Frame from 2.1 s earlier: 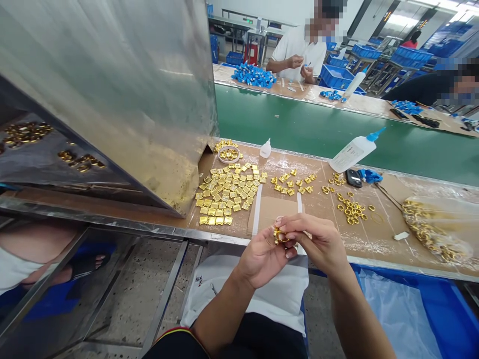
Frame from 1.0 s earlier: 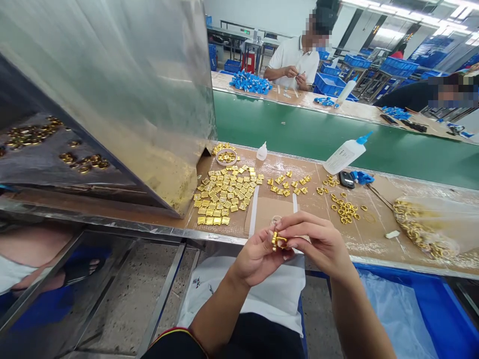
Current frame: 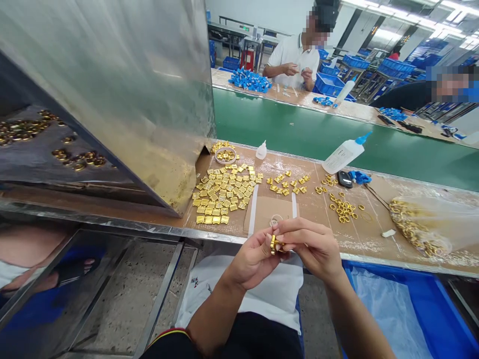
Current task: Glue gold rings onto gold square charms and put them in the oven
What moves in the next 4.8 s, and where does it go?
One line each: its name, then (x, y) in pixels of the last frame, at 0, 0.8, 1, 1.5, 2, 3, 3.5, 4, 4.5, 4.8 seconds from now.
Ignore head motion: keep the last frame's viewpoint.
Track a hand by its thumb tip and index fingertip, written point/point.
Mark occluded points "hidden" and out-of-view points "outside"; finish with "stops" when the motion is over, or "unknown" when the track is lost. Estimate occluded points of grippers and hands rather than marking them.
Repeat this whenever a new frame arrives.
gold square charm with attached ring: (275, 244) (271, 241) (271, 239) (269, 232) (271, 232) (280, 244) (274, 239) stops
left hand: (280, 238)/(287, 236) (280, 238)/(278, 235) (280, 237)/(278, 232) (278, 226)/(271, 233) (275, 226)/(270, 232) (272, 236)/(278, 235) (271, 245)/(277, 233) (270, 246)/(275, 233) (271, 243)/(273, 232) (272, 247)/(268, 236)
right hand: (285, 240)/(275, 247) (283, 235)/(270, 242) (281, 235)/(269, 241) (276, 226)/(269, 233) (276, 228)/(267, 231) (272, 253)/(273, 221) (275, 250)/(272, 228) (276, 248)/(271, 247) (276, 247)/(270, 247) (274, 241)/(267, 250)

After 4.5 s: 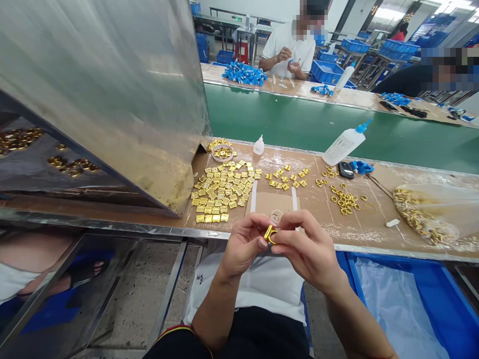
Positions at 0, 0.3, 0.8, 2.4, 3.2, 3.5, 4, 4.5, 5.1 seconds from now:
gold square charm: (200, 218) (200, 218) (200, 218) hidden hidden (259, 218) (264, 217) (262, 217) (264, 221)
left hand: (268, 240)/(271, 228) (269, 243)/(266, 233) (270, 242)/(263, 233) (109, 174)/(117, 171) (212, 218)/(220, 210) (258, 219)/(258, 218) (264, 216)/(266, 214) (264, 225)/(264, 218) (265, 228)/(267, 222)
right hand: (274, 244)/(268, 244) (272, 238)/(265, 246) (272, 235)/(265, 246) (306, 213)/(305, 213) (305, 215)/(302, 214) (287, 217)/(284, 216) (284, 216)/(279, 215) (277, 214)/(271, 216) (284, 211)/(278, 214)

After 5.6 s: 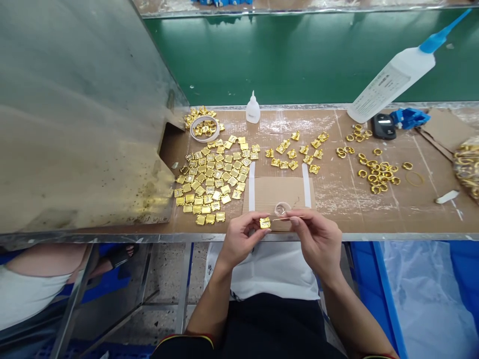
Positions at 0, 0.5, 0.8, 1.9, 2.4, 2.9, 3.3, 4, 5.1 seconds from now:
thin glue applicator stick: (279, 219) (274, 222) (273, 222) (272, 222) (273, 223) (285, 210) (287, 208) (292, 206) (273, 221)
right hand: (291, 215)/(283, 216) (279, 220)/(272, 223) (277, 222)/(269, 224) (277, 221)/(266, 225) (278, 221)/(268, 225) (290, 205)/(281, 209) (291, 205)/(284, 210) (299, 199)/(295, 202) (277, 219)/(269, 222)

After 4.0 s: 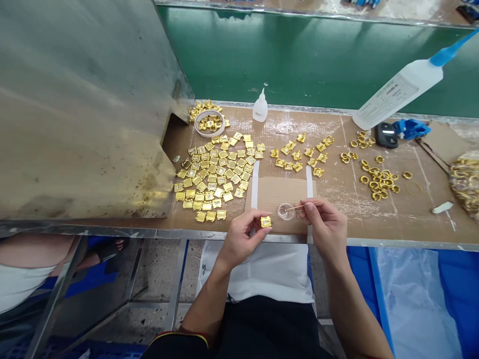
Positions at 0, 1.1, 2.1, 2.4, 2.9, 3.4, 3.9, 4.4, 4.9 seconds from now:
thin glue applicator stick: (295, 207) (275, 222) stops
right hand: (305, 201)/(298, 204) (281, 219)/(272, 223) (279, 220)/(270, 223) (280, 219)/(271, 224) (281, 219)/(273, 224) (283, 219)/(274, 225) (283, 218)/(272, 226) stops

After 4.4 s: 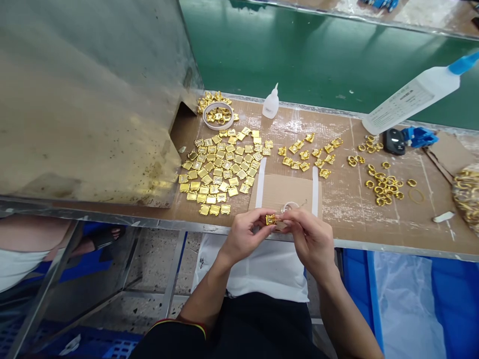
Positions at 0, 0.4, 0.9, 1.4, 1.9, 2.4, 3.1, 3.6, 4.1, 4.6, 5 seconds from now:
gold square charm: (270, 219) (270, 219) (270, 221) (271, 221) (271, 222) (271, 221) (271, 221) (270, 221) (270, 219) (270, 242) (243, 277)
thin glue applicator stick: (279, 219) (279, 220) (299, 209) (294, 209) (293, 219) (281, 220) (280, 221) (280, 219) (296, 208) stops
left hand: (274, 225)/(278, 215) (274, 225)/(278, 215) (274, 226)/(276, 216) (274, 227)/(277, 217) (275, 227)/(277, 216) (276, 228)/(279, 217) (274, 227)/(279, 217) (274, 227)/(279, 217) (274, 224)/(278, 213) (276, 250)/(281, 233) (246, 293)/(253, 258)
right hand: (289, 217)/(277, 224) (286, 216)/(274, 222) (307, 207)/(300, 212) (300, 206)/(290, 210) (304, 216)/(296, 217) (288, 218)/(278, 221) (287, 218)/(275, 222) (286, 218)/(277, 222) (303, 207)/(295, 207) (278, 244)/(276, 254) (245, 276)/(247, 279)

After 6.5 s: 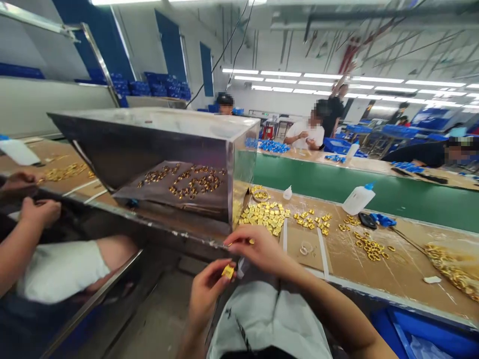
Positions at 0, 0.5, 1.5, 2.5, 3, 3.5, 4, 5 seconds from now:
gold square charm: (228, 271) (312, 236) (299, 234) (300, 235) (299, 237) (297, 234) (299, 235) (295, 236)
gold ring: (251, 241) (323, 236) (309, 231) (302, 232) (301, 236) (300, 233) (301, 236) (297, 234)
left hand: (231, 275)/(229, 265) (316, 238)/(310, 229) (303, 236)/(299, 230) (305, 237)/(303, 232) (305, 239)/(302, 236) (302, 235)/(298, 233) (297, 230)/(302, 236) (293, 230)/(296, 240)
right hand: (225, 246)/(221, 249) (325, 232)/(320, 233) (307, 230)/(302, 229) (303, 233)/(302, 237) (300, 233)/(301, 244) (299, 233)/(298, 226) (301, 240)/(299, 237) (305, 242)/(300, 235)

